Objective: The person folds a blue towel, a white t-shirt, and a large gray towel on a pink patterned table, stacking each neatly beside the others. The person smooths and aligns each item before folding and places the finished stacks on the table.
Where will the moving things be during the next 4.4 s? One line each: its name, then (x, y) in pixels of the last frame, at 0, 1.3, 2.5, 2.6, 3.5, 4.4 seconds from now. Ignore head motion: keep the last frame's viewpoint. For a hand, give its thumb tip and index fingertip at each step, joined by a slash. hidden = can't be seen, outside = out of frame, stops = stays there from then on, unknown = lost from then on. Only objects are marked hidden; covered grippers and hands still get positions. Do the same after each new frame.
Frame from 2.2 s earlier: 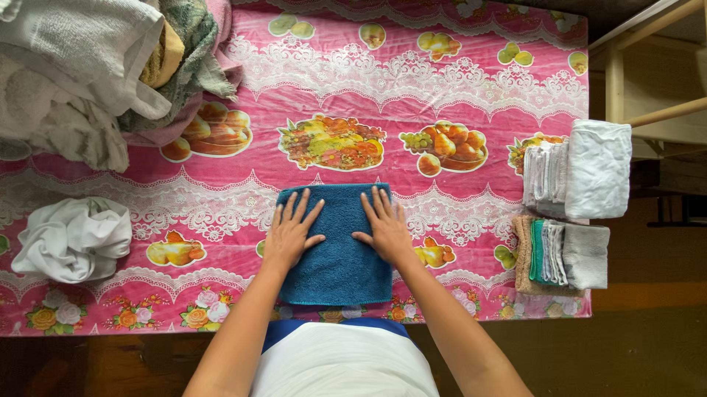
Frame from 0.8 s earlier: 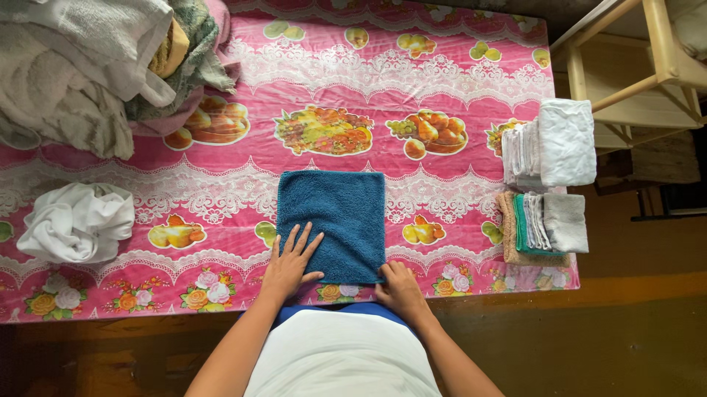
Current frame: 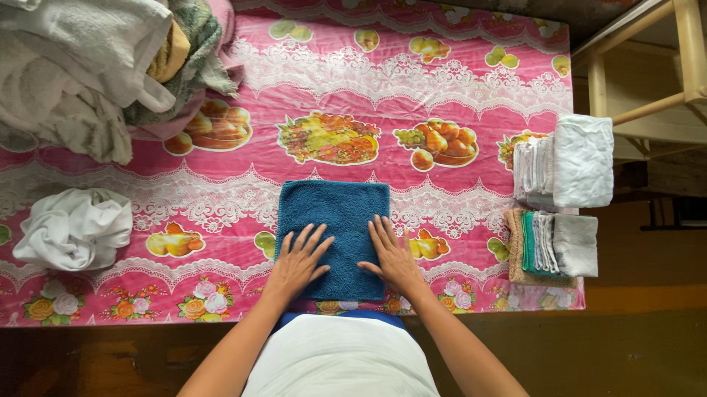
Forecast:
left hand: (330, 269)/(332, 236) (317, 231)/(303, 182) (292, 288)/(300, 272) (292, 295)/(300, 281) (291, 232)/(283, 226) (332, 264)/(325, 222)
right hand: (356, 267)/(371, 222) (364, 238)/(383, 184) (379, 294)/(373, 283) (381, 296)/(374, 284) (384, 237)/(387, 233) (348, 265)/(361, 224)

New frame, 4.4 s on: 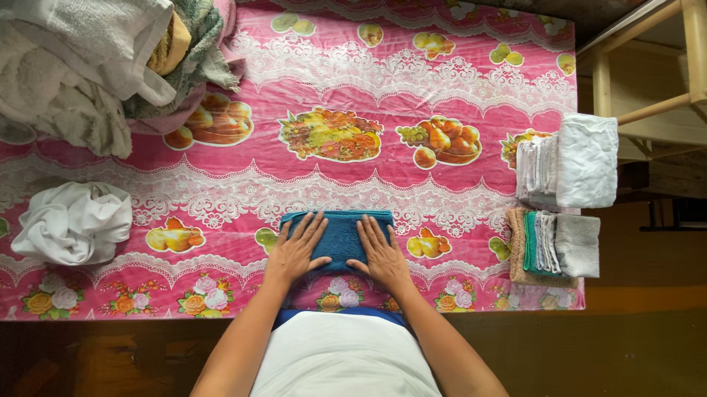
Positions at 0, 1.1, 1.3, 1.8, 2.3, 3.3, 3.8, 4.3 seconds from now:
blue towel: (338, 240) (338, 246) (338, 248) (332, 252) (320, 293) (494, 290) (603, 259) (575, 255)
left hand: (332, 261)/(325, 218) (305, 245)/(283, 235) (312, 248)/(311, 242) (310, 237)/(335, 243) (310, 286)/(315, 274) (480, 270)/(482, 272) (601, 282)/(577, 245) (566, 257)/(555, 248)
right hand: (348, 262)/(362, 221) (377, 245)/(381, 239) (368, 248)/(371, 236) (317, 281)/(332, 255) (342, 288)/(351, 268) (528, 285)/(500, 278) (646, 251)/(613, 247) (606, 245)/(595, 246)

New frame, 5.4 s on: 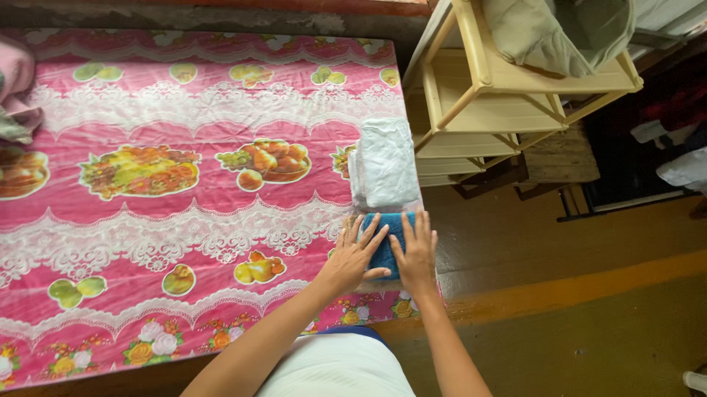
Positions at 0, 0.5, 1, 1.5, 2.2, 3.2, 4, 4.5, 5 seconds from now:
white t-shirt: outside outside outside outside outside (36, 319) (182, 286) (167, 267) (168, 273)
left hand: (390, 273)/(385, 227) (240, 309)/(245, 293) outside/(65, 386) (31, 360)/(42, 342) outside outside outside/(16, 284) (11, 292)/(24, 282) (61, 309)/(59, 298)
right hand: (391, 236)/(405, 212) (257, 298)/(252, 284) (86, 385)/(80, 373) (69, 349)/(64, 339) outside outside (254, 272)/(253, 258) (220, 269)/(218, 263) (177, 272)/(168, 255)

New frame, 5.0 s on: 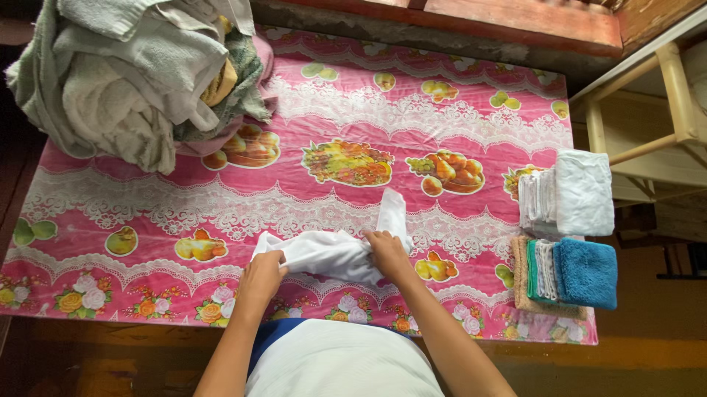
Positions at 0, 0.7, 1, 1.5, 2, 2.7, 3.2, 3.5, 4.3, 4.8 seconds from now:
white t-shirt: (335, 253) (344, 238) (350, 247) (364, 255) (315, 221) (340, 247) (343, 256) (353, 187) (330, 198) (336, 219)
left hand: (286, 269)/(281, 258) (249, 223)/(254, 227) (300, 234)/(306, 236) (319, 257)/(323, 240) (219, 175)/(230, 157) (282, 252)/(289, 232) (263, 237)/(265, 225) (251, 152)/(256, 135) (229, 256)/(238, 242) (225, 294)/(231, 278)
right hand: (370, 255)/(364, 238) (427, 283)/(431, 281) (379, 265)/(381, 249) (401, 233)/(404, 224) (408, 268)/(410, 258) (438, 228)/(428, 225) (428, 251)/(428, 254) (459, 174)/(457, 162) (432, 261)/(430, 252) (470, 300)/(465, 285)

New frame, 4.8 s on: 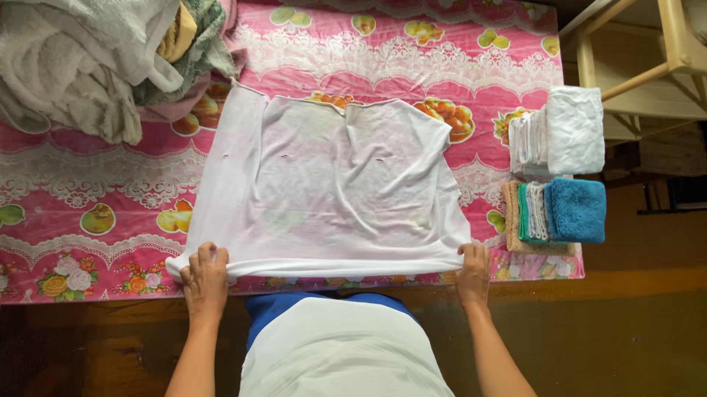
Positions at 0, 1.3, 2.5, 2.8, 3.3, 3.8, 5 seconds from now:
white t-shirt: (328, 190) (326, 187) (326, 191) (324, 202) (330, 209) (324, 221) (325, 218)
left hand: (218, 272)/(223, 255) (259, 153)/(249, 135) (239, 156)/(230, 158) (268, 192)/(259, 192) (294, 193)/(296, 186) (338, 211)/(343, 196) (346, 221)/(350, 191)
right hand: (467, 264)/(462, 251) (411, 159)/(416, 148) (388, 202)/(395, 194) (387, 200)/(397, 189) (384, 189)/(392, 188) (358, 205)/(360, 194) (360, 201)/(357, 188)

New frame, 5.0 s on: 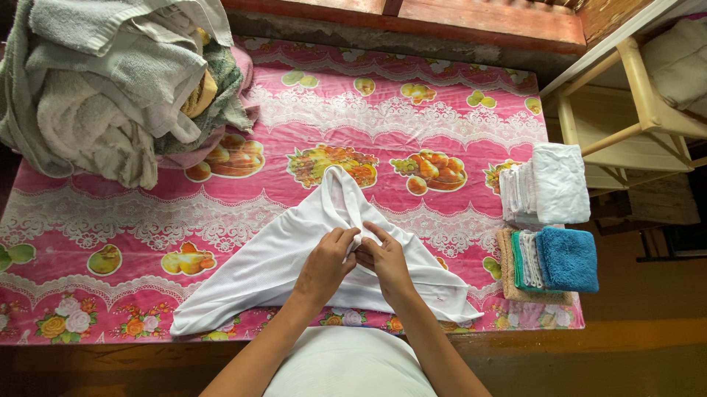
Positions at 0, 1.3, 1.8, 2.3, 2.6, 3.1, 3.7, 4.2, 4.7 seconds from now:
white t-shirt: (334, 256) (331, 288) (331, 282) (358, 243) (339, 199) (379, 139) (359, 196) (364, 163) (354, 140)
left hand: (354, 258)/(357, 230) (314, 285)/(317, 280) (294, 273)/(300, 274) (303, 218)/(296, 201) (276, 123)/(285, 108) (289, 109)/(305, 98) (313, 199)/(305, 202) (312, 140)/(310, 104) (279, 186)/(304, 164)
right hand: (365, 239)/(362, 227) (351, 258)/(355, 258) (377, 232)/(378, 225) (453, 187)/(458, 177) (450, 184)/(452, 174) (487, 159)/(490, 167) (447, 211)/(431, 216) (430, 142)/(437, 120) (438, 204)/(428, 168)

